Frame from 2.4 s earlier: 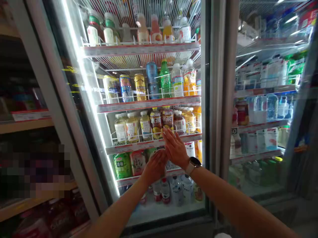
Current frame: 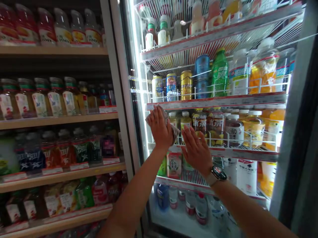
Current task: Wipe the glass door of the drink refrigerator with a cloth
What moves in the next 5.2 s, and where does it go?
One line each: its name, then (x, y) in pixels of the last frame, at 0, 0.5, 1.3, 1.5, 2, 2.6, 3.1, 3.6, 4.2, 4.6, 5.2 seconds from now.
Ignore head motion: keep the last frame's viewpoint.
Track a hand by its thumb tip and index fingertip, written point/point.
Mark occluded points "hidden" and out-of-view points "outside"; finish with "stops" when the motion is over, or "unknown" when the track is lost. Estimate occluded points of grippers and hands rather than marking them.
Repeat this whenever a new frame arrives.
light gray cleaning cloth: (161, 122) (167, 170) (169, 145) (170, 170) (176, 140) (195, 134) (194, 169) (185, 114) (161, 118) (151, 131) (150, 142)
left hand: (166, 121)/(158, 107) (173, 176)/(171, 166) (178, 149)/(175, 136) (177, 176)/(177, 166) (185, 146)/(185, 132) (171, 136)/(172, 120) (158, 143)/(152, 131) (158, 144)/(152, 132) (157, 146)/(151, 133) (141, 135)/(135, 123) (141, 137)/(135, 125)
right hand: (181, 146)/(182, 131) (183, 144)/(183, 130) (183, 144)/(182, 129) (183, 144)/(182, 129) (198, 145)/(199, 128) (183, 144)/(190, 125) (192, 177)/(181, 167) (181, 127)/(174, 111) (164, 128)/(150, 118) (154, 142)/(140, 132) (156, 148)/(139, 145)

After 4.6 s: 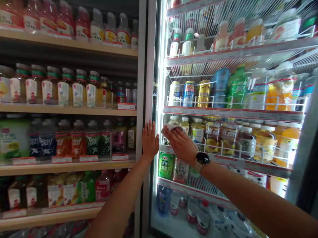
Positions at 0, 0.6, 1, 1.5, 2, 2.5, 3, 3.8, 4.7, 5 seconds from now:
light gray cleaning cloth: (171, 132) (168, 142) (167, 125) (167, 174) (169, 121) (168, 177) (171, 122) (168, 123) (169, 150) (171, 115)
right hand: (172, 142)/(161, 131) (172, 149)/(157, 144) (168, 135)/(157, 124) (174, 183)/(160, 176) (168, 130)/(160, 117) (174, 188)/(160, 181) (169, 131)/(161, 117) (168, 131)/(158, 122) (172, 159)/(159, 151) (169, 125)/(161, 113)

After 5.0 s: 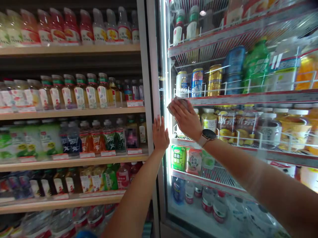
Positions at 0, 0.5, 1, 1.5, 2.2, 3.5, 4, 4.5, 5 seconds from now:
light gray cleaning cloth: (179, 106) (178, 164) (180, 112) (175, 135) (178, 141) (174, 124) (171, 171) (173, 119) (167, 157)
right hand: (177, 117)/(168, 106) (184, 173)/(171, 165) (177, 122)/(169, 110) (173, 147)/(167, 133) (182, 147)/(172, 137) (195, 140)/(191, 127) stops

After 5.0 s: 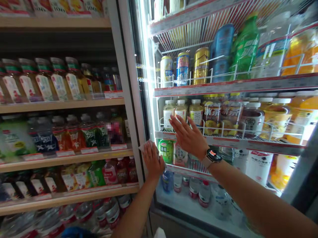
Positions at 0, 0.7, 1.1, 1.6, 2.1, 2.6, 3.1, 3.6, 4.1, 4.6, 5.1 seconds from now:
light gray cleaning cloth: (150, 152) (159, 123) (167, 167) (165, 122) (161, 147) (156, 106) (164, 157) (153, 106) (154, 167) (159, 110) (163, 167)
left hand: (160, 155)/(153, 145) (169, 129)/(164, 115) (173, 173)/(176, 163) (173, 131)/(177, 117) (169, 155)/(167, 143) (167, 114)/(163, 98) (171, 165)/(172, 155) (164, 111)/(156, 95) (160, 167)/(154, 158) (170, 115)/(163, 100) (169, 171)/(170, 162)
right hand: (176, 135)/(170, 120) (176, 134)/(169, 120) (176, 135)/(170, 120) (176, 133)/(177, 117) stops

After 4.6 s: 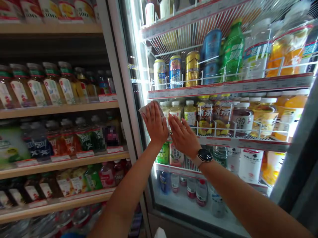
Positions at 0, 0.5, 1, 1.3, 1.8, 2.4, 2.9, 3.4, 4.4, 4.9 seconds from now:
light gray cleaning cloth: (152, 113) (159, 168) (156, 113) (157, 127) (161, 163) (145, 121) (152, 175) (155, 116) (160, 152) (154, 120)
left hand: (163, 117)/(155, 103) (165, 172)/(165, 163) (167, 120)/(164, 105) (168, 135)/(163, 121) (166, 168)/(169, 159) (154, 125)/(145, 112) (159, 175)/(151, 166) (165, 121)/(156, 106) (167, 156)/(162, 144) (169, 126)/(159, 111)

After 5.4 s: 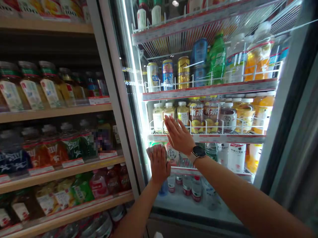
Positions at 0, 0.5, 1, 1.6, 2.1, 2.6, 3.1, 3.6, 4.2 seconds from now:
light gray cleaning cloth: (157, 155) (151, 121) (151, 122) (188, 116) (192, 158) (194, 120) (198, 158) (199, 109) (204, 132)
left hand: (168, 161)/(163, 150) (162, 128)/(158, 114) (165, 130)/(159, 115) (197, 128)/(199, 112) (189, 167)/(200, 161) (199, 132)/(203, 116) (196, 167)/(206, 158) (205, 123)/(211, 106) (206, 142)/(215, 129)
right hand: (168, 134)/(165, 120) (167, 134)/(163, 120) (168, 134)/(163, 120) (215, 129)/(220, 113) (215, 129)/(221, 112) (217, 128)/(222, 112) (216, 129)/(219, 112) (216, 130)/(223, 113) (254, 130)/(268, 112)

